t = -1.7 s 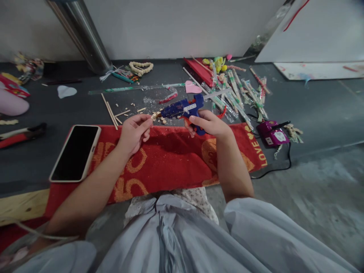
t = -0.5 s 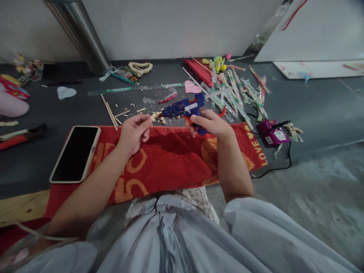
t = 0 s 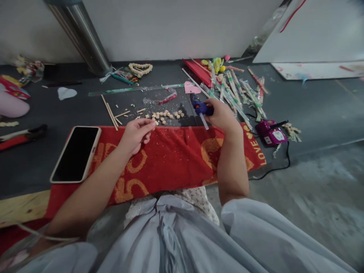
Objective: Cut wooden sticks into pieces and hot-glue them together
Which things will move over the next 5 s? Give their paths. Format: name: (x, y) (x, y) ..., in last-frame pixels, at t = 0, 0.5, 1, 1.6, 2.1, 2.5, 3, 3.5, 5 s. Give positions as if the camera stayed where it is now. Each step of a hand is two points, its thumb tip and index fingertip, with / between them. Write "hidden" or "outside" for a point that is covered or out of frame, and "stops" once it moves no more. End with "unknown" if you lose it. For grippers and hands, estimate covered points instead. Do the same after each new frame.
blue hot glue gun: (201, 108) (194, 114) stops
small glued cluster of wooden pieces: (156, 122) (164, 135) (165, 138) (166, 140) (165, 139) (153, 121) (151, 119) (151, 119) (155, 123)
tiny cut wooden piece: hidden hidden hidden hidden (145, 108) (157, 115) (158, 118) (157, 120) (156, 123)
left hand: (158, 125)/(154, 124) (166, 137)/(163, 137) (166, 138)/(165, 140) (167, 140)/(163, 143) (166, 138)/(164, 140) (153, 123)/(151, 123) (150, 120)/(149, 120) (152, 118)/(148, 121) (157, 125)/(152, 126)
right hand: (205, 116)/(201, 106) (210, 116)/(203, 107) (157, 113)/(156, 115) (144, 112)/(142, 113) (147, 110)/(145, 110) (158, 116)/(159, 112) (155, 118)/(159, 115) (153, 120)/(156, 113) (158, 118)/(157, 123)

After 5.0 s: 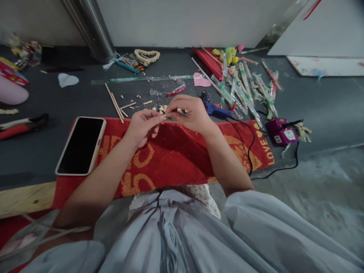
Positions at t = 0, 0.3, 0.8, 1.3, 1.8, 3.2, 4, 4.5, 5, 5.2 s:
small glued cluster of wooden pieces: (164, 117) (165, 117) (165, 118) (171, 132) (171, 134) (171, 134) (159, 111) (162, 113) stops
tiny cut wooden piece: hidden hidden hidden hidden hidden (148, 86) (167, 108) (168, 113) (166, 114) (165, 115)
left hand: (166, 118)/(161, 119) (166, 119)/(161, 120) (168, 120)/(162, 121) (170, 132)/(168, 135) (172, 134)/(167, 138) (171, 134)/(168, 137) (160, 114)/(157, 115) (161, 116)/(159, 115) stops
right hand: (169, 111)/(166, 117) (170, 112)/(167, 118) (169, 112)/(168, 118) (165, 104)/(162, 108) (146, 92)/(144, 94) (150, 85)/(149, 85) (171, 110)/(167, 102) (169, 113)/(169, 108) (168, 115)/(170, 109) (166, 116)/(168, 110)

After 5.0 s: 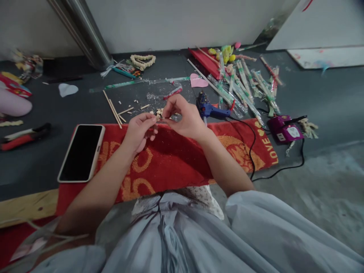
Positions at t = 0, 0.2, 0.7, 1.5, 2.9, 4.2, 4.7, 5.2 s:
tiny cut wooden piece: (162, 118) (161, 120) (172, 128) (173, 130) (167, 119) (161, 121) stops
right hand: (164, 119)/(166, 113) (162, 121)/(163, 115) (167, 118)/(165, 114) (176, 128)/(174, 130) (169, 120)/(169, 114) (166, 118)/(163, 123) stops

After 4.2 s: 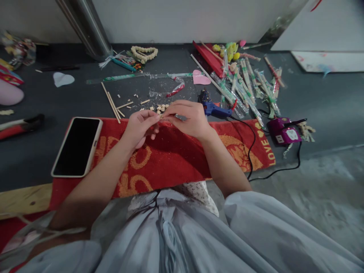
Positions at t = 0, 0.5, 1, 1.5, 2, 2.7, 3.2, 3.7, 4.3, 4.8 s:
left hand: (162, 118)/(157, 119) (162, 117)/(158, 120) (163, 118)/(158, 120) (163, 117)/(157, 119) (163, 119)/(157, 120) (163, 115)/(157, 117) (160, 116)/(160, 115) (160, 114)/(158, 115) (162, 110)/(158, 116) (162, 112)/(158, 115)
right hand: (167, 114)/(163, 119) (168, 115)/(163, 120) (167, 116)/(164, 121) (164, 115)/(162, 116) (163, 121)/(161, 119) (161, 117)/(161, 115) (160, 116)/(162, 115) (157, 116)/(161, 116) (160, 115)/(157, 112) (160, 116)/(158, 114)

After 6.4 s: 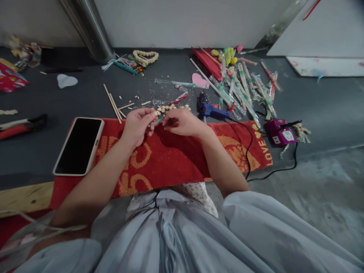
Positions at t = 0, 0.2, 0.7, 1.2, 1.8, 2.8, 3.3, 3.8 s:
blue hot glue gun: (208, 110) (208, 110) (205, 108) (206, 94) (190, 108) stops
left hand: (159, 114)/(155, 115) (158, 117)/(155, 115) (162, 120)/(161, 119) (157, 115)/(156, 115) (154, 109)/(151, 111) stops
right hand: (168, 128)/(164, 127) (181, 114)/(176, 112) (213, 114)/(214, 108) (206, 106)/(200, 107) (193, 115)/(189, 126) (189, 118)/(189, 132) stops

